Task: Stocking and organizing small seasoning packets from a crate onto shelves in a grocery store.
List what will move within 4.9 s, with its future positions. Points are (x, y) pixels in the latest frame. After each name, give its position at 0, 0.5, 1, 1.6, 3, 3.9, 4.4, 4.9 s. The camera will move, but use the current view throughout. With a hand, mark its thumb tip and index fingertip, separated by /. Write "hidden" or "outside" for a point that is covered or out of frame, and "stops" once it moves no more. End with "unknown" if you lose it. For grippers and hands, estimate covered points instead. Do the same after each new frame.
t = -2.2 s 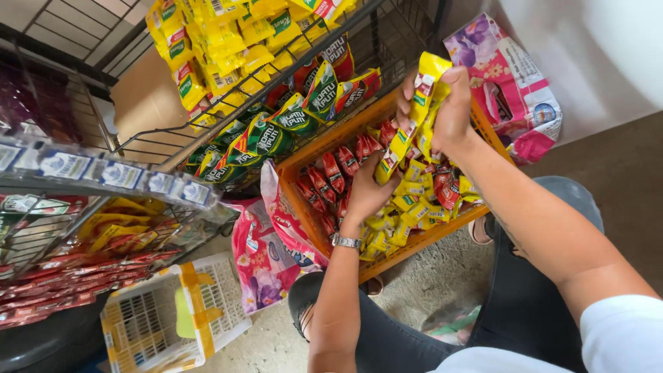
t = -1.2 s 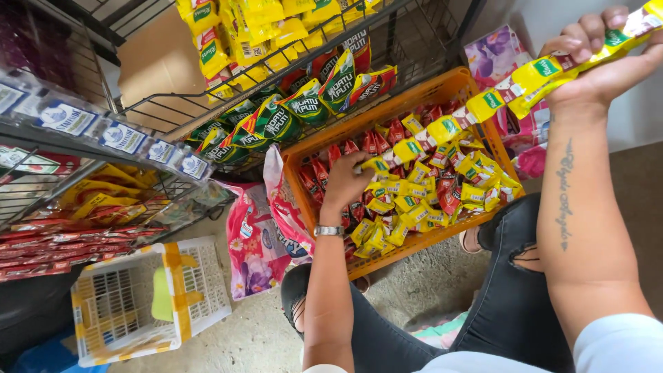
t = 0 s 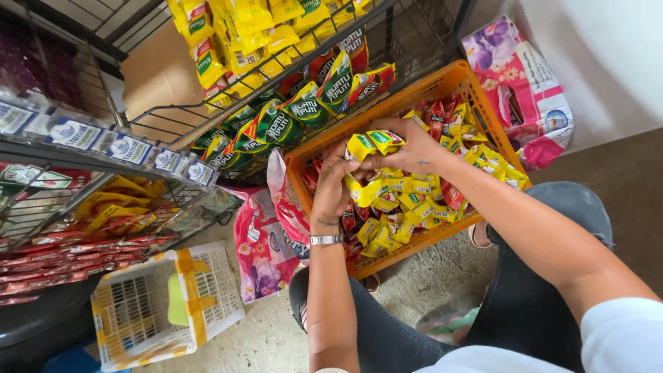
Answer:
long strip of yellow seasoning packets: (375, 150) (397, 124) (382, 136) (373, 131) (137, 38) (181, 57) stops
left hand: (355, 163)/(364, 146) (363, 158)/(369, 146) (391, 152)/(372, 131) (366, 144)/(358, 130) (195, 188)/(181, 124) (195, 184)/(191, 121) (214, 178)/(213, 123) (360, 178)/(353, 158)
right hand: (367, 168)/(366, 145) (409, 111)/(402, 97) (390, 119)/(380, 122) (369, 131)/(366, 124) outside outside (103, 101)/(55, 13) (385, 195)/(386, 186)

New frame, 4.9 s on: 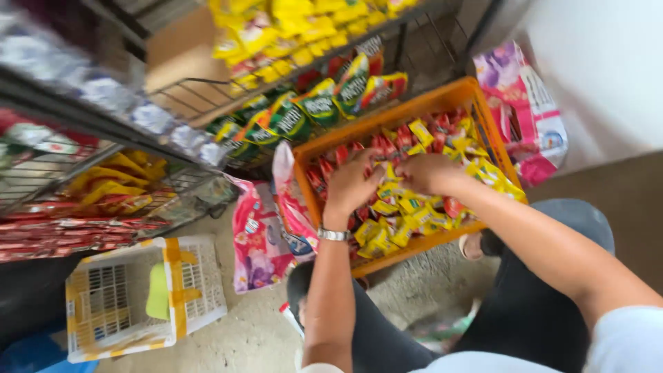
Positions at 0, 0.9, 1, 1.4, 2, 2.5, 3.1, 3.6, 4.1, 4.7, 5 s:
short strip of yellow seasoning packets: (387, 174) (375, 143) (373, 145) (383, 148) (332, 148) (332, 147) (349, 118) outside outside (252, 3) (252, 3)
left hand: (382, 163)/(374, 145) (372, 154)/(368, 139) (366, 152)/(365, 137) (383, 167)/(379, 137) (329, 136)/(335, 132) (300, 134)/(314, 129) (316, 123)/(322, 112) (273, 12)/(239, 18) (274, 4)/outside (350, 132)/(332, 107) (378, 173)/(372, 160)
right hand: (399, 185)/(399, 177) (393, 150)/(390, 128) (390, 161)/(386, 136) (397, 154)/(391, 121) (379, 149)/(375, 140) (365, 163)/(362, 160) (386, 129)/(378, 106) outside outside (358, 79)/(343, 71) (402, 165)/(397, 159)

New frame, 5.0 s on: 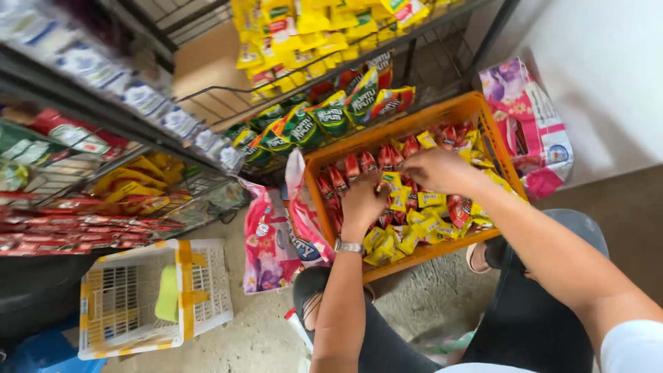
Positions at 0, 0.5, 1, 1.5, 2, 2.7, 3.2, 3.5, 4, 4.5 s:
stack of yellow seasoning packets: (391, 181) (400, 179) (390, 171) (384, 159) (385, 163) (388, 159) (396, 156) (378, 150) (396, 144) (400, 134)
left hand: (387, 182)/(381, 169) (396, 192)/(390, 165) (388, 174)/(377, 173) (385, 155)/(387, 154) (389, 155)/(397, 155) (396, 155)/(401, 153) (402, 159)/(405, 151) (375, 153)/(390, 157) (378, 156)/(379, 136) (385, 153)/(384, 144)
right hand: (411, 176)/(407, 169) (407, 197)/(399, 193) (415, 212)/(405, 199) (432, 169)/(431, 127) (426, 173)/(421, 163) (406, 150)/(400, 127) (412, 139)/(406, 126) (407, 139)/(407, 135) (396, 158)/(392, 143) (399, 143)/(397, 135)

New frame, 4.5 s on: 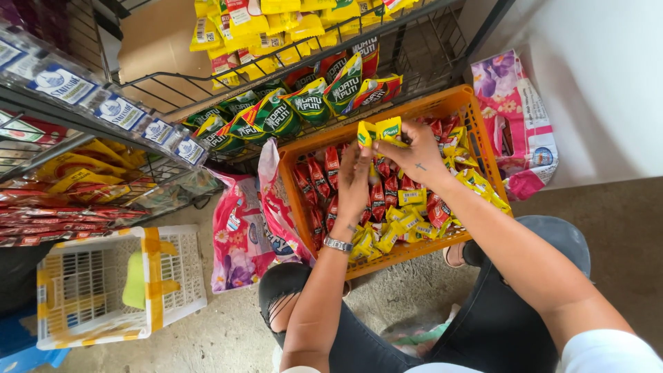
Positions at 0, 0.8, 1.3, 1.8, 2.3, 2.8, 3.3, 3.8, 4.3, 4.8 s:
stack of yellow seasoning packets: (378, 133) (348, 152) (343, 158) (352, 167) (370, 164) (368, 170) (355, 170) (355, 166) (364, 171) (359, 170)
left hand: (361, 152)/(362, 141) (329, 144)/(350, 133) (319, 147)/(352, 138) (322, 155)/(342, 153) (354, 158)/(371, 157) (353, 160)/(370, 152) (328, 156)/(355, 157) (327, 154)/(354, 153) (338, 155)/(361, 148) (337, 159)/(357, 151)
right hand: (376, 144)/(374, 134) (373, 152)/(371, 139) (371, 161)/(361, 155) (380, 145)/(367, 136) (370, 147)/(371, 134) (372, 150)/(367, 141) (406, 177)/(407, 179) (404, 141)/(404, 139) (373, 156)/(371, 145) (372, 167)/(359, 147)

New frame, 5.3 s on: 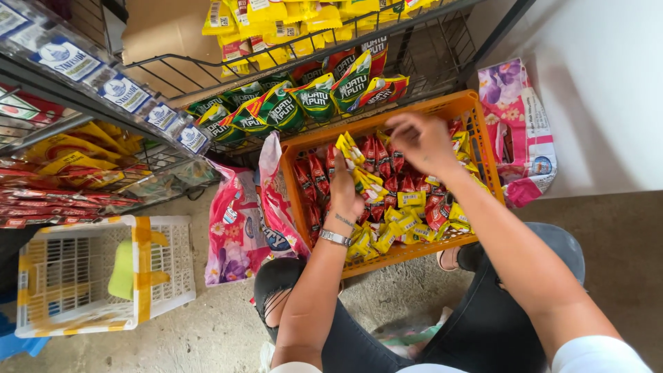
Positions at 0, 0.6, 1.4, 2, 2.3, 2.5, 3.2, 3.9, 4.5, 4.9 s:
stack of yellow seasoning packets: (360, 169) (357, 144) outside outside outside outside hidden hidden hidden hidden
small handful of yellow seasoning packets: hidden hidden hidden hidden hidden hidden hidden hidden (363, 145) (332, 152)
left hand: (338, 153)/(360, 153) (343, 149)/(352, 140) outside outside outside outside (180, 140)/(187, 128) (222, 153)/(219, 144) (281, 155)/(276, 149) (341, 147)/(350, 143)
right hand: (393, 143)/(386, 127) (363, 160)/(365, 143) outside outside outside outside (419, 121)/(414, 118) (402, 194)/(404, 175) (366, 163)/(370, 149) (385, 124)/(382, 121)

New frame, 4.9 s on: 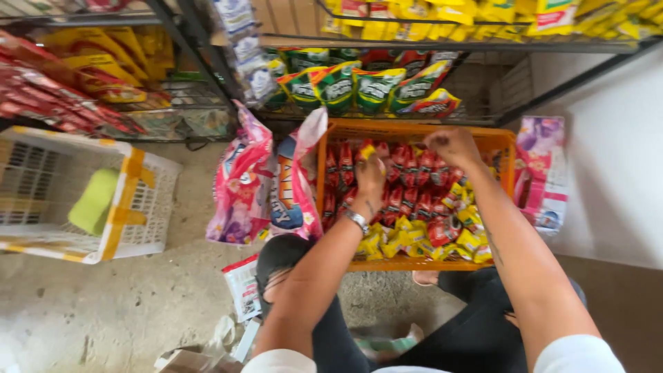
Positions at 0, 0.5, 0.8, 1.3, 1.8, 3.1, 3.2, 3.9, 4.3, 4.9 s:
small handful of yellow seasoning packets: (369, 153) (386, 165) (381, 164) (384, 163) (392, 165) (409, 165) (408, 169) (403, 171) (408, 165) (419, 158)
left hand: (380, 152)/(389, 150) (374, 148)/(395, 157) (369, 147)/(391, 158) (376, 148)/(392, 157) (394, 155)/(402, 155) (398, 149)/(406, 153) (402, 152)/(407, 154) (404, 157)/(408, 154) (398, 153)/(408, 152) (414, 155)/(413, 146)
right hand: (430, 143)/(427, 139) (436, 145)/(436, 144) (412, 159)/(409, 150) (415, 149)/(427, 151) (451, 142)/(452, 144) (443, 211)/(435, 201) (443, 198)/(443, 200) (446, 205)/(443, 187) (450, 161)/(452, 148) (444, 156)/(446, 147)

